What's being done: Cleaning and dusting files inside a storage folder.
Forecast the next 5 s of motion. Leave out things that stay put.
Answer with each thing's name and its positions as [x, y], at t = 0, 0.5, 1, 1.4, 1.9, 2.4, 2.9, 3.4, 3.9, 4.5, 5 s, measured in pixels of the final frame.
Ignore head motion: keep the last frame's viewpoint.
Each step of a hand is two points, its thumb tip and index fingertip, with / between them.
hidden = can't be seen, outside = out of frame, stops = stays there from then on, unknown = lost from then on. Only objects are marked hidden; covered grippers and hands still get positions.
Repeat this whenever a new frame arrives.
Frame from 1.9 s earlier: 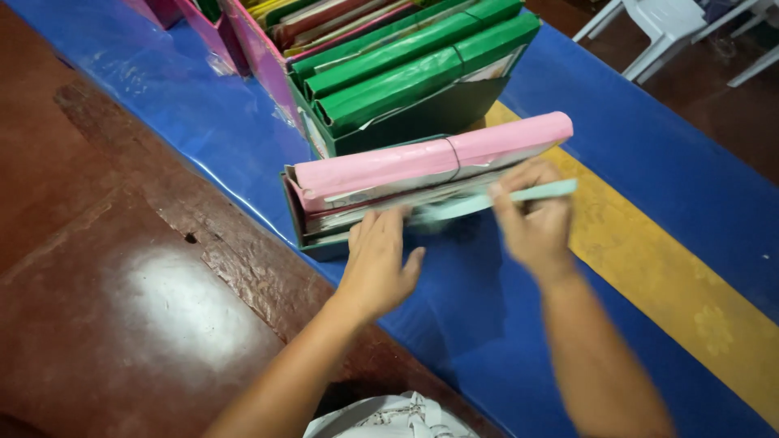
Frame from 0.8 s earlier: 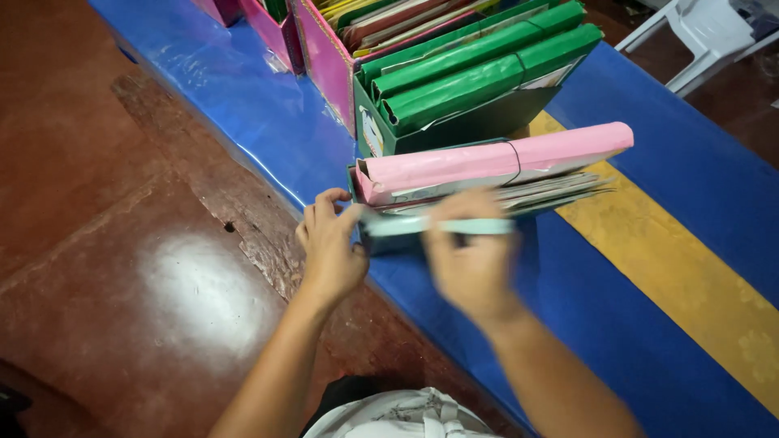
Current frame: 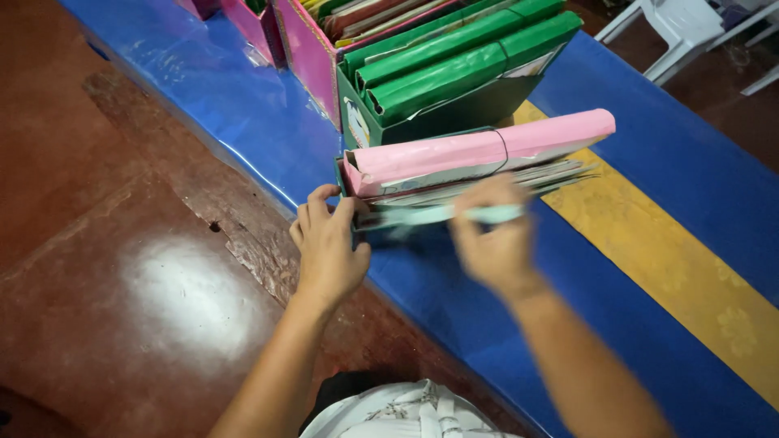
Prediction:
mint green hand brush: [426, 217] [540, 194] [654, 173] [578, 181] [513, 197] [657, 163] [375, 215] [395, 209] [599, 163] [572, 158] [493, 183]
dark green file holder with pink folder and papers: [465, 183] [459, 179] [455, 186] [457, 185] [458, 183] [453, 184] [440, 180] [431, 177] [437, 177] [426, 182] [431, 185]
left hand: [362, 249]/[361, 216] [433, 236]/[442, 213] [429, 268]/[440, 218] [424, 263]/[436, 221] [433, 267]/[437, 216] [468, 263]/[463, 213] [331, 224]/[325, 250] [313, 219]/[310, 204] [387, 233]/[380, 199] [440, 228]/[441, 206] [446, 222]/[446, 208]
right hand: [453, 199]/[463, 211] [557, 185]/[577, 188] [680, 156]/[698, 160] [589, 165]/[610, 162] [533, 189]/[546, 192] [675, 143]/[717, 155] [373, 204]/[395, 214] [406, 192]/[420, 207] [618, 149]/[629, 150] [579, 149]/[592, 149] [506, 168]/[520, 179]

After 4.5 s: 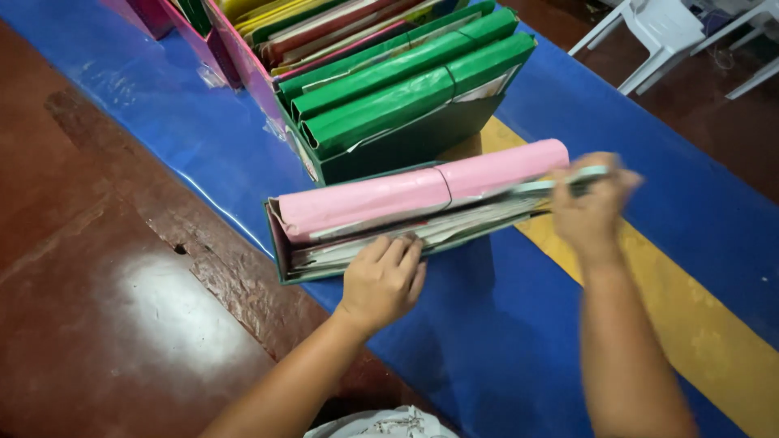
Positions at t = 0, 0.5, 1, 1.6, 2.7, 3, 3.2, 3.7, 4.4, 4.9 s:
mint green hand brush: [554, 185] [474, 214] [403, 223] [549, 177] [393, 220] [568, 183] [399, 242] [570, 191] [401, 220] [551, 190]
dark green file holder with pink folder and papers: [408, 213] [412, 217] [400, 203] [394, 202] [383, 212] [390, 211] [390, 210] [384, 211] [392, 206] [401, 207]
left hand: [423, 259]/[422, 238] [427, 254]/[427, 240] [298, 248]/[308, 258] [297, 240]/[299, 259] [278, 245]/[287, 238] [318, 249]/[319, 248] [306, 246]/[313, 240] [293, 259]/[305, 240] [294, 263]/[273, 240] [293, 266]/[276, 229]
right hand: [560, 175]/[572, 176] [485, 199]/[499, 210] [411, 206]/[421, 223] [560, 166]/[621, 158] [407, 206]/[414, 212] [568, 174]/[584, 186] [409, 231]/[422, 244] [582, 174]/[612, 176] [397, 206]/[411, 217] [571, 177]/[592, 175]

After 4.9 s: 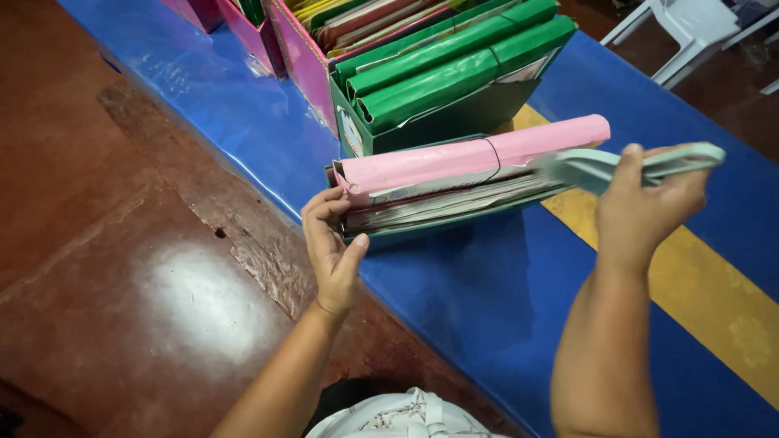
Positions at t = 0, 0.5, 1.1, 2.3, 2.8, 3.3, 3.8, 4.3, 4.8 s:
mint green hand brush: [615, 168] [573, 173] [537, 227] [573, 270] [517, 295] [500, 256] [508, 279] stops
dark green file holder with pink folder and papers: [460, 185] [454, 190] [473, 217] [459, 190] [457, 193] [470, 156] [470, 156] [470, 156] [516, 147]
left hand: [364, 238]/[347, 202] [351, 225]/[339, 188] [424, 253]/[407, 214] [401, 216]/[381, 181] [402, 246]/[403, 224] [448, 276]/[456, 232] [478, 261]/[481, 216] [491, 222]/[496, 192] [478, 189]/[483, 170]
right hand: [641, 153]/[667, 149] [598, 160]/[607, 155] [540, 235]/[573, 232] [576, 275]/[603, 291] [488, 316]/[481, 300] [476, 284]/[462, 260] [495, 266]/[491, 218] [503, 237]/[505, 194] [497, 210]/[502, 175]

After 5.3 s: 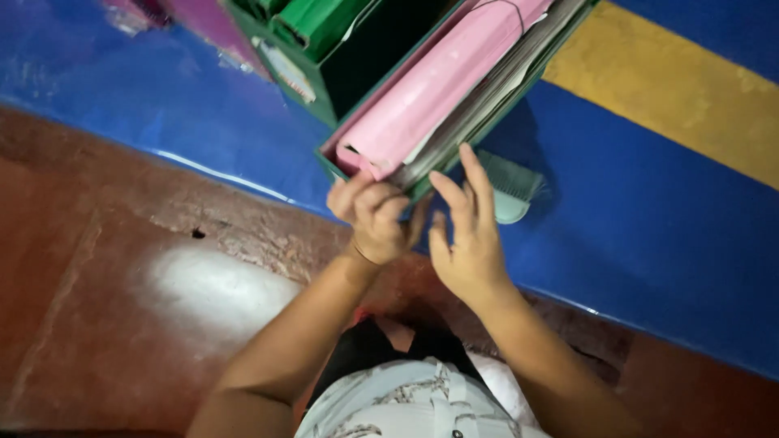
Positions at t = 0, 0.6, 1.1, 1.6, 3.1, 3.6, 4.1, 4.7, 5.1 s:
dark green file holder with pink folder and papers: [450, 95] [495, 137] [460, 130] [494, 131] [404, 174] stops
blue cleaning cloth: hidden [391, 105] [391, 105] [391, 105] [376, 133] [357, 167] [346, 246] [499, 266] [629, 300]
left hand: [431, 200]/[406, 201] [492, 272]/[518, 248] [442, 255]/[471, 229] [498, 221]/[495, 203] [374, 188]/[377, 173] [375, 233]/[365, 245] [386, 304]/[380, 314] [418, 277]/[425, 256] [473, 294]/[479, 284]
right hand: [438, 210]/[430, 171] [538, 233]/[527, 208] [464, 248]/[462, 216] [504, 224]/[512, 215] [382, 211]/[387, 175] [390, 220]/[378, 216] [373, 236]/[366, 253] [507, 279]/[540, 235] [702, 306]/[686, 308]

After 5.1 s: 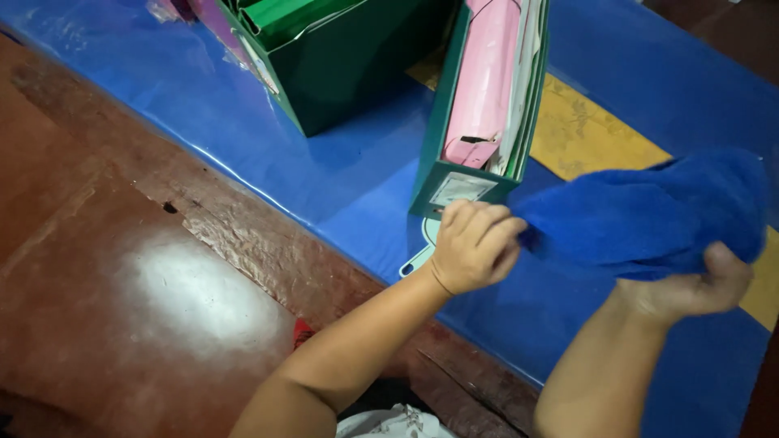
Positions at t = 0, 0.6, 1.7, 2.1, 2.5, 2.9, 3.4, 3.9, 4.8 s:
dark green file holder with pink folder and papers: [484, 103] [468, 90] [412, 109] [372, 134] [369, 192] [380, 193] [336, 165] [322, 134] [318, 133]
blue cleaning cloth: [651, 219] [493, 180] [418, 179] [458, 147] [456, 213] [469, 194] [406, 126] [393, 194] [453, 131]
left hand: [513, 231]/[522, 217] [467, 185]/[465, 179] [373, 216]/[360, 151] [363, 188]/[341, 194] [332, 251]/[315, 254] [360, 253]/[346, 256] [272, 136]/[247, 136] [259, 148]/[220, 109] [255, 138]/[219, 98]
right hand: [710, 246]/[696, 248] [479, 194]/[485, 170] [373, 211]/[399, 179] [426, 142]/[490, 119] [428, 219]/[481, 192] [462, 182]/[491, 154] [378, 99]/[397, 60] [373, 198]/[396, 175] [464, 117]/[492, 103]

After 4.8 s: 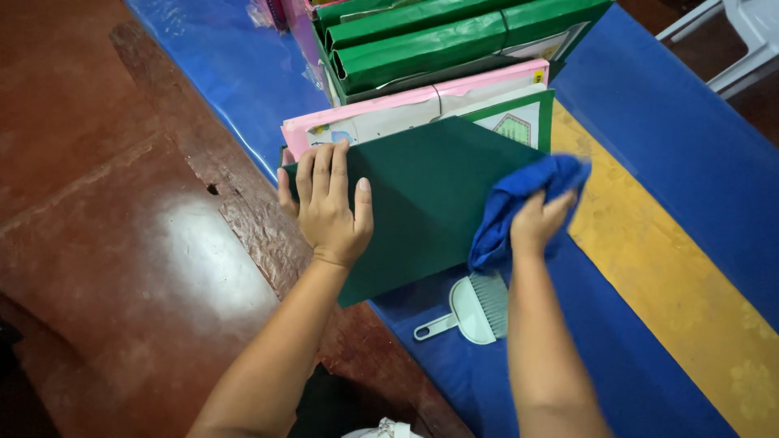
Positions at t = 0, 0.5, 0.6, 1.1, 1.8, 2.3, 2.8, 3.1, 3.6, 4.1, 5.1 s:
dark green file holder with pink folder and papers: [424, 189] [425, 188] [429, 190] [439, 184] [431, 178] [441, 181] [438, 187] [439, 195] [455, 211] [449, 219] [448, 222]
blue cleaning cloth: [523, 204] [427, 202] [454, 186] [403, 217] [404, 233] [428, 196] [433, 260] [481, 202] [418, 236] [537, 241] [506, 255]
left hand: [364, 178]/[346, 139] [361, 175]/[349, 144] [361, 176]/[353, 148] [324, 185]/[307, 136] [340, 197]/[293, 155] [335, 204]/[304, 170] [317, 191]/[298, 155] [346, 194]/[319, 177] [344, 199]/[340, 193] [335, 196]/[330, 203] [330, 198]/[330, 211]
right hand: [538, 195]/[569, 188] [388, 234]/[398, 182] [435, 184]/[460, 138] [341, 231]/[353, 185] [357, 254]/[358, 211] [392, 182]/[418, 132] [399, 273]/[420, 215] [470, 176]/[520, 157] [379, 236]/[353, 214] [544, 228]/[573, 207] [502, 242]/[532, 224]

